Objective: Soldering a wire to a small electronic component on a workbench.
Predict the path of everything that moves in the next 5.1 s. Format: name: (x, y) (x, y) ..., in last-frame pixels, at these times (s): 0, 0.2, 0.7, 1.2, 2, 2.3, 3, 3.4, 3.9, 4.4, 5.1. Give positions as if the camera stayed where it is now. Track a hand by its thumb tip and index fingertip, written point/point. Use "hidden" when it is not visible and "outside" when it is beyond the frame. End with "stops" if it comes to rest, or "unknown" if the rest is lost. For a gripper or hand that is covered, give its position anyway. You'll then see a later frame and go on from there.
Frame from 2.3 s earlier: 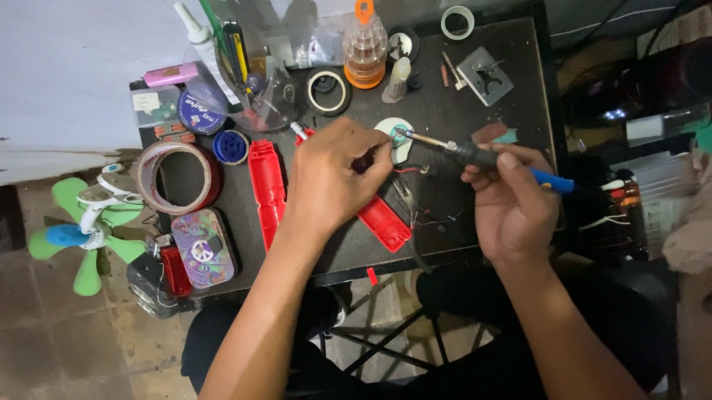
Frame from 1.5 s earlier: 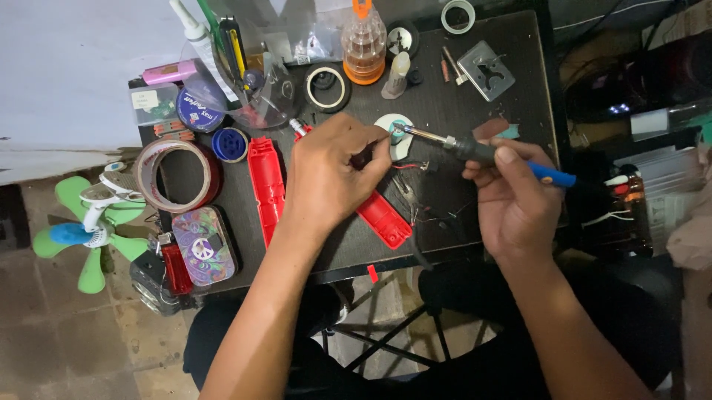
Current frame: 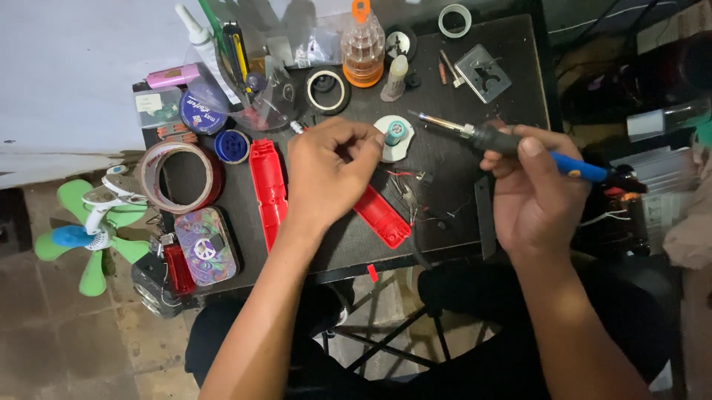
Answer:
blue-handled soldering iron: (518, 147) (526, 142) (540, 125) (528, 121) (518, 123) stops
right hand: (525, 146)/(518, 137) (527, 139)/(521, 125) (545, 122)/(534, 109) (531, 119)/(523, 107) (517, 118)/(510, 109) (512, 116)/(506, 109) (513, 113)/(505, 109) (510, 114)/(503, 112) (524, 113)/(514, 108) (520, 116)/(509, 111) (515, 115)/(507, 112)

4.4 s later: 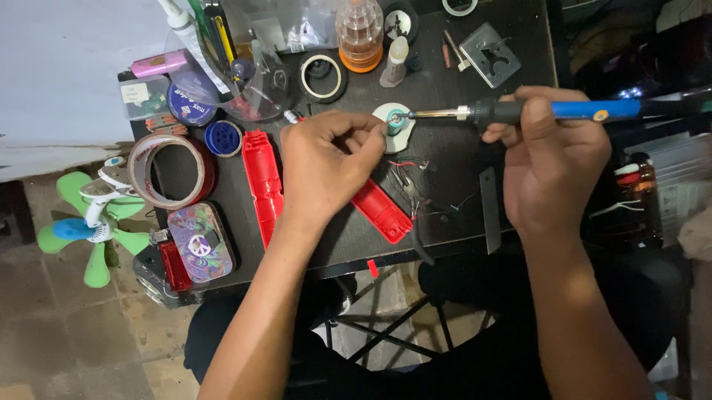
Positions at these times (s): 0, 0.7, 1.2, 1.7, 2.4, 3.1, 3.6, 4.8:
blue-handled soldering iron: (527, 112) (524, 113) (523, 112) (523, 113) (537, 109) (539, 110) (542, 109) (525, 114)
right hand: (530, 104)/(519, 97) (525, 103)/(516, 98) (522, 103)/(515, 100) (521, 106)/(515, 99) (543, 104)/(534, 93) (546, 103)/(537, 95) (545, 104)/(535, 93) (523, 106)/(515, 100)

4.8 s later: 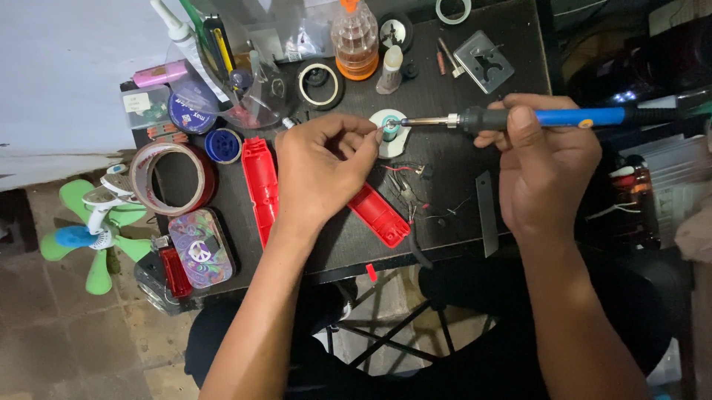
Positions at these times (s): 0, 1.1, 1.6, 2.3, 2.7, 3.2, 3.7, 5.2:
blue-handled soldering iron: (516, 119) (531, 116) (519, 120) stops
right hand: (514, 111)/(507, 105) (537, 108)/(529, 104) (519, 113)/(512, 106) (515, 109)/(509, 106) stops

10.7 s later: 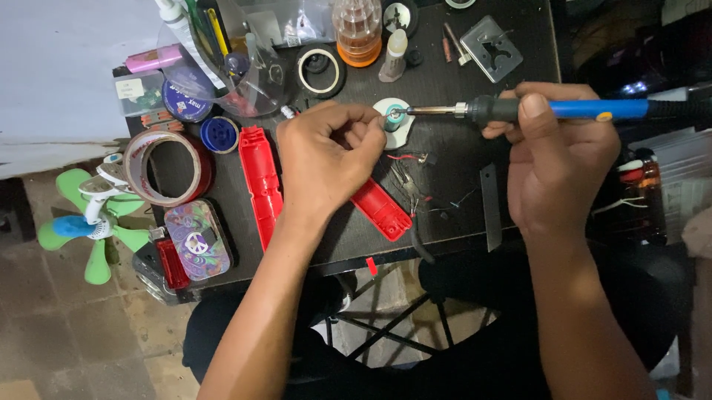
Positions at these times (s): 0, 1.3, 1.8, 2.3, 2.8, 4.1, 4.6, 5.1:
blue-handled soldering iron: (527, 109) (543, 108) (531, 109) (525, 111) (525, 112) (557, 99) (541, 101) (530, 101)
left hand: (373, 121)/(383, 126) (374, 124)/(383, 126) (374, 123)/(381, 126) (374, 124)/(383, 118) (375, 121)/(377, 109) (374, 135)/(378, 128) (367, 137)/(375, 138) (367, 136)/(376, 137)
right hand: (527, 99)/(519, 96) (542, 98)/(533, 94) (532, 100)/(521, 96) (527, 99)/(516, 94) (526, 100)/(518, 97) (562, 90)/(553, 84) (542, 96)/(533, 86) (529, 92)/(520, 89)

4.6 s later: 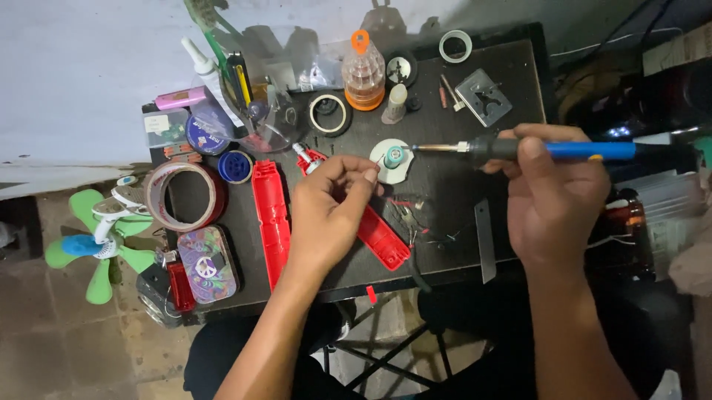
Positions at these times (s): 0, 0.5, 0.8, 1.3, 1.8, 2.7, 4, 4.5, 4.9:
blue-handled soldering iron: (525, 149) (516, 149) (513, 148) (516, 151) (530, 149) (542, 145) (536, 150) (535, 149) (530, 150)
thin wire: (380, 162) (382, 162) (381, 159) (378, 153) (384, 158) (369, 159) (362, 151) (376, 163) (381, 162)
left hand: (370, 174)/(378, 175) (371, 173)/(378, 174) (370, 174)/(378, 175) (368, 164)/(377, 163) (374, 167)/(379, 166) (364, 176)/(365, 163) (354, 169)/(357, 158) (367, 172)/(370, 167) (371, 170)/(373, 168)
right hand: (526, 144)/(518, 135) (514, 141)/(506, 137) (511, 142)/(504, 140) (516, 143)/(506, 142) (530, 139)/(520, 140) (546, 136)/(538, 134) (541, 139)/(529, 134) (543, 137)/(530, 132) (533, 140)/(523, 137)

